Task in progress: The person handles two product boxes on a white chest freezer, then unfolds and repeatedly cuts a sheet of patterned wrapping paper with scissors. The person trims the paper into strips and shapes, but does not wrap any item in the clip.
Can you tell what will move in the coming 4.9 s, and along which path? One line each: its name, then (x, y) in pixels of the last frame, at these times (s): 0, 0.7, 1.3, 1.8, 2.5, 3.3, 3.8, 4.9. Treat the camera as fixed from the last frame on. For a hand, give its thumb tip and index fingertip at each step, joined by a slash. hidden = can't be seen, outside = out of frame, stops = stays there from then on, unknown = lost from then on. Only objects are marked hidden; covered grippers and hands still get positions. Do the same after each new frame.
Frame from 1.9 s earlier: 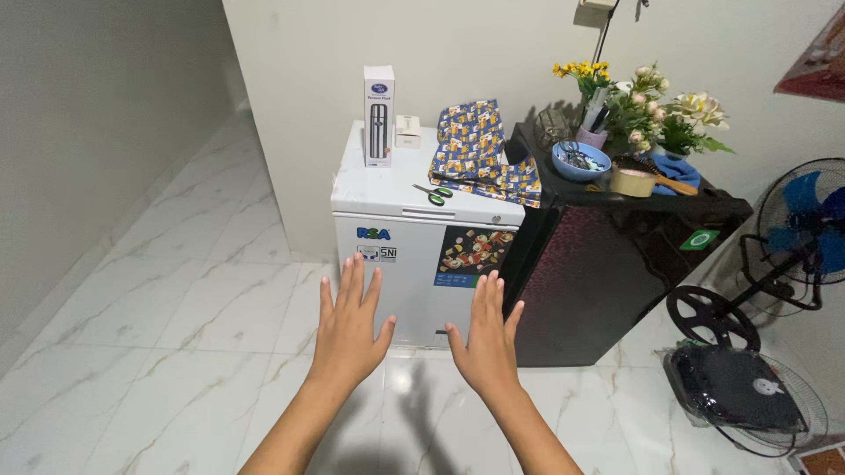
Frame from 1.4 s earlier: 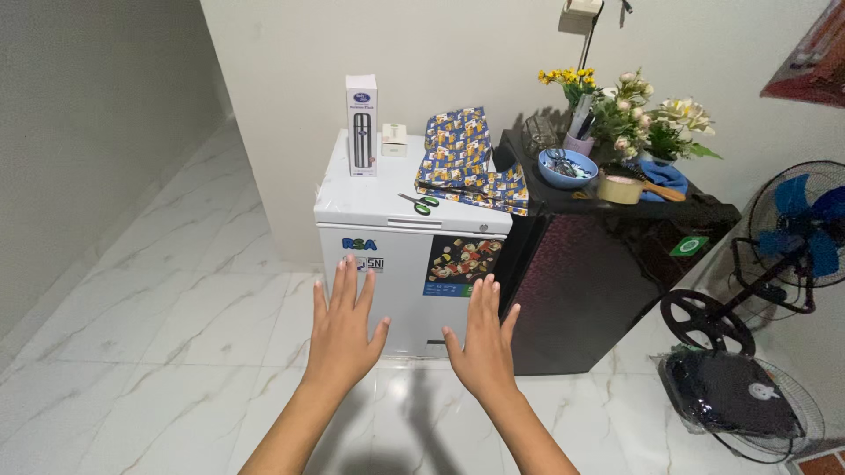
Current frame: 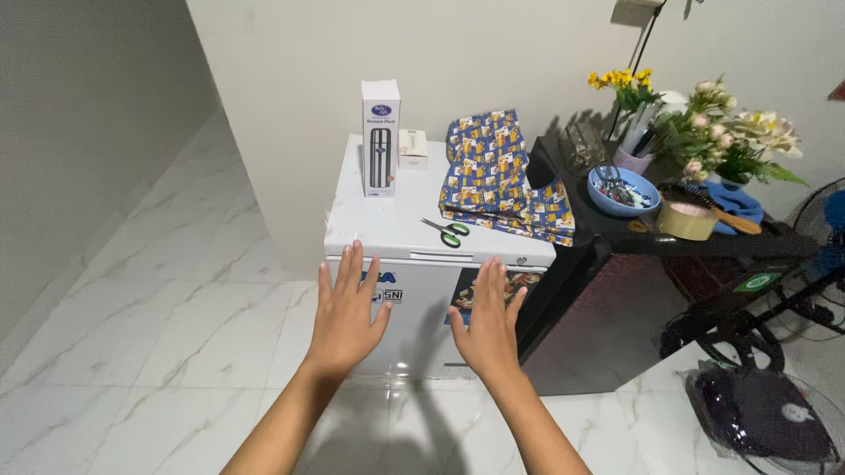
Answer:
tall white vacuum flask box: (380, 141) (380, 141) (380, 141) (391, 156) (375, 146) (380, 148) (386, 144) (400, 147)
small cream baby clipper box: (412, 148) (412, 148) (412, 148) (412, 148) (412, 148) (418, 144) (409, 92) (409, 92)
left hand: (386, 305)/(373, 258) (393, 187)/(379, 154) (387, 167)/(370, 129) (398, 142)/(375, 110) (381, 131)/(365, 106) (385, 135)/(370, 107) (394, 140)/(364, 110) (404, 150)/(384, 122)
right hand: (452, 310)/(489, 264) (438, 206)/(463, 171) (434, 193)/(457, 161) (432, 185)/(452, 149) (431, 192)/(432, 173) (408, 171)/(436, 148) (409, 113)/(414, 96) (419, 143)/(418, 138)

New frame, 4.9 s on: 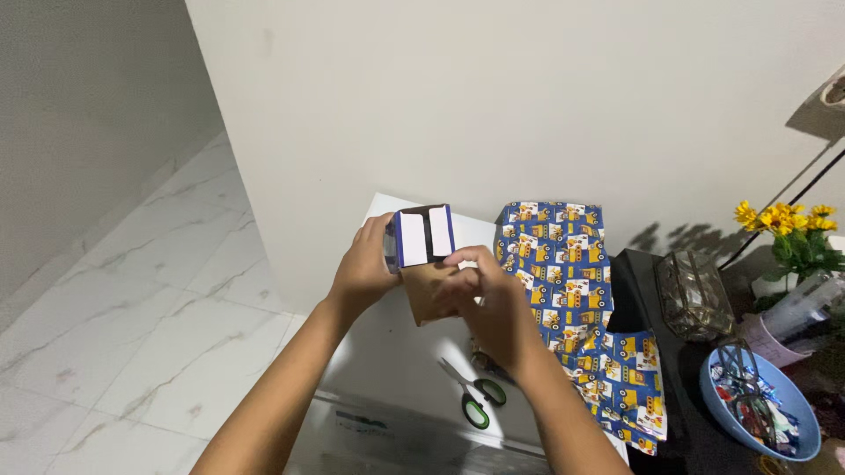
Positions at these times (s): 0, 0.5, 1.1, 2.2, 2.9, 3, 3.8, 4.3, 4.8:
tall white vacuum flask box: (420, 240) (423, 260) (416, 260) (418, 262) (426, 254) (430, 255) (430, 266) (429, 246) (416, 230)
left hand: (422, 267)/(399, 215) (420, 285)/(402, 233) (415, 279)/(404, 235) (400, 268)/(392, 238) (412, 267)/(407, 226) (425, 284)/(413, 231) (432, 301)/(411, 230) (424, 284)/(411, 217) (421, 252)/(388, 173)
right hand: (446, 284)/(444, 270) (435, 276)/(457, 245) (461, 269)/(446, 240) (463, 297)/(440, 261) (458, 340)/(444, 272) (452, 309)/(451, 258) (451, 243)/(447, 237) (443, 209)/(438, 196) (430, 198)/(419, 175)

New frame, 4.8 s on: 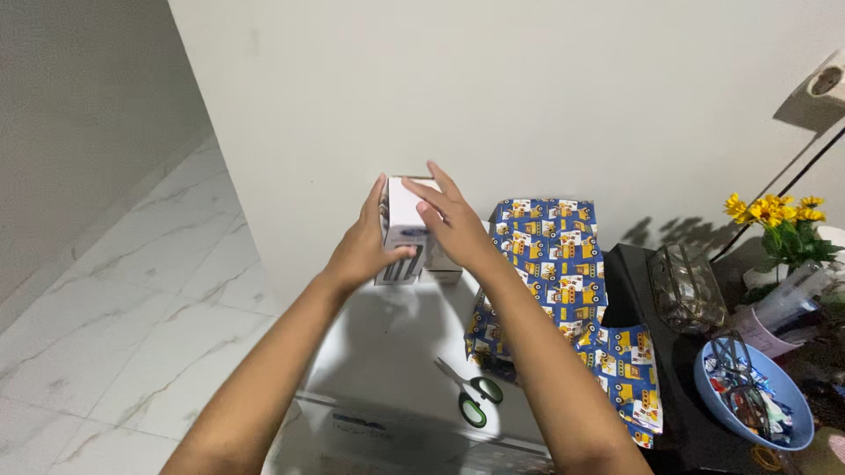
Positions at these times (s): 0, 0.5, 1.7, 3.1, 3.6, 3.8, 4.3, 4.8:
tall white vacuum flask box: (407, 234) (401, 201) (390, 189) stops
small cream baby clipper box: (442, 263) (435, 246) (453, 255) (450, 258) (459, 304) stops
left hand: (413, 255)/(378, 176) (406, 206)/(392, 145) (416, 229)/(460, 234) (411, 230)/(474, 247) (427, 265)/(479, 288) (428, 270)/(481, 291) (426, 282)/(478, 301) (423, 283)/(469, 304)
right hand: (421, 200)/(409, 178) (424, 274)/(443, 249) (442, 290)/(484, 263) (460, 323)/(485, 268) (499, 246)/(487, 233) (497, 240)/(484, 234) (502, 227)/(491, 226) (499, 220)/(486, 215)

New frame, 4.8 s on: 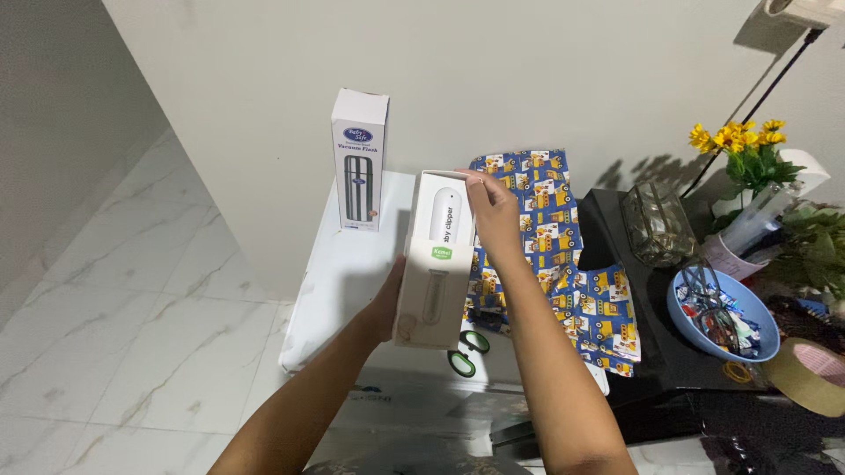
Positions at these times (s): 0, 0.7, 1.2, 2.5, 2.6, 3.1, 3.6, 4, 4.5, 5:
small cream baby clipper box: (437, 264) (466, 224) (456, 222) (404, 198) (402, 200) (396, 199) (413, 194) stops
blue and yellow patterned wrapping paper: (541, 251) (541, 251) (541, 251) (541, 251) (541, 251) (541, 251) (541, 251) (527, 240) (548, 207) (530, 162)
left hand: (401, 252)/(450, 269) (418, 276)/(442, 267) (435, 277)/(439, 256) (375, 230)/(389, 232) (360, 231)/(372, 237) (346, 220)/(364, 220) (376, 239)/(387, 234) (486, 277)/(487, 266) (511, 297)/(504, 251) (443, 235)/(438, 227)
right hand: (469, 179)/(457, 175) (522, 152)/(509, 147) (502, 164)/(485, 164) (413, 195)/(414, 203) (409, 198)/(419, 209) (401, 203)/(421, 203) (527, 230)/(543, 213) (554, 256)/(565, 256) (556, 201)/(566, 209) (583, 169)/(586, 166)

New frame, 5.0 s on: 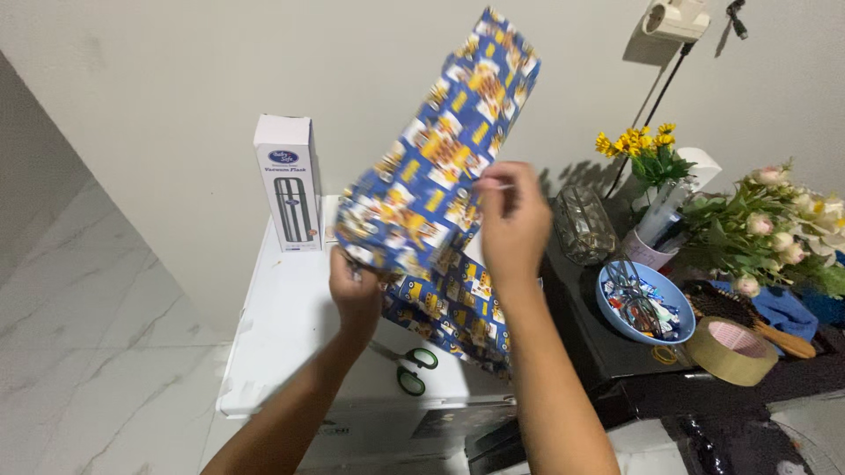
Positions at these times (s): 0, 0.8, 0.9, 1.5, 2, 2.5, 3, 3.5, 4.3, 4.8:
blue and yellow patterned wrapping paper: (436, 178) (404, 173) (410, 179) (399, 186) (410, 199) (408, 205) (400, 211) (404, 206) (406, 207) (408, 197)
left hand: (370, 257)/(364, 249) (294, 244)/(312, 224) (292, 257)/(308, 233) (301, 259)/(226, 219) (304, 209)/(273, 158) (264, 178)/(258, 165) (270, 181)/(259, 168) (267, 176)/(258, 165) (350, 181)/(348, 141) (324, 129)/(324, 124)
right hand: (486, 181)/(489, 177) (520, 204)/(521, 202) (526, 200)/(525, 190) (511, 215)/(514, 203) (501, 225)/(503, 216) (532, 215)/(528, 219) (555, 235)/(540, 188) (533, 233)/(527, 211) (540, 179)/(543, 170) (580, 189)/(606, 172)

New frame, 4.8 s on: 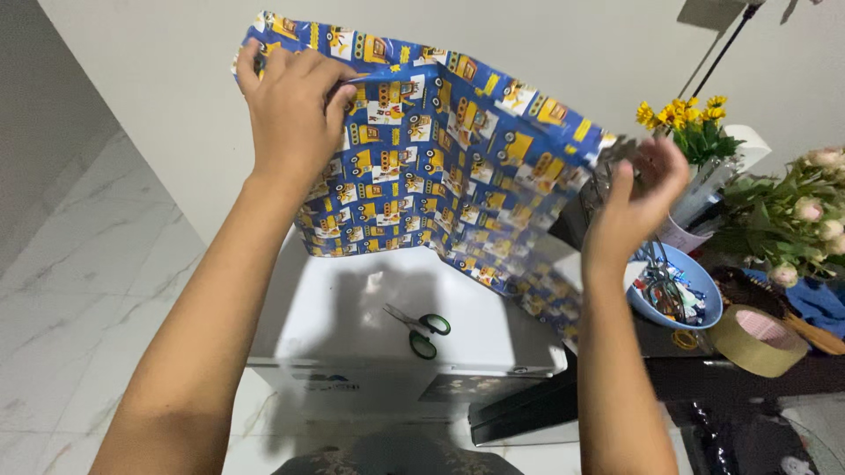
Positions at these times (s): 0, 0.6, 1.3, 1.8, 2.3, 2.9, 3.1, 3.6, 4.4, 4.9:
blue and yellow patterned wrapping paper: (433, 165) (432, 172) (421, 182) (419, 182) (416, 198) (429, 232) (435, 232) (433, 202) (460, 207) (451, 180)
green-handled scissors: (417, 327) (417, 338) (401, 367) (563, 250) (641, 181) (642, 189) (648, 188) (649, 179) (642, 199) (635, 192)
left hand: (349, 86)/(349, 81) (348, 89)/(346, 83) (332, 116)/(325, 85) (346, 114)/(352, 80) (287, 143)/(306, 132) (307, 258)/(340, 247) (316, 267)/(332, 252) (249, 222)/(164, 173) (456, 196)/(483, 203) (529, 277)/(469, 202)
right hand: (619, 167)/(650, 150) (425, 352)/(430, 331) (423, 376)/(416, 354) (534, 232)/(563, 212) (587, 191)/(593, 184) (597, 197)/(607, 189) (606, 192)/(608, 186) (624, 189)/(610, 190) (593, 195)/(603, 183) (582, 208)/(585, 203)

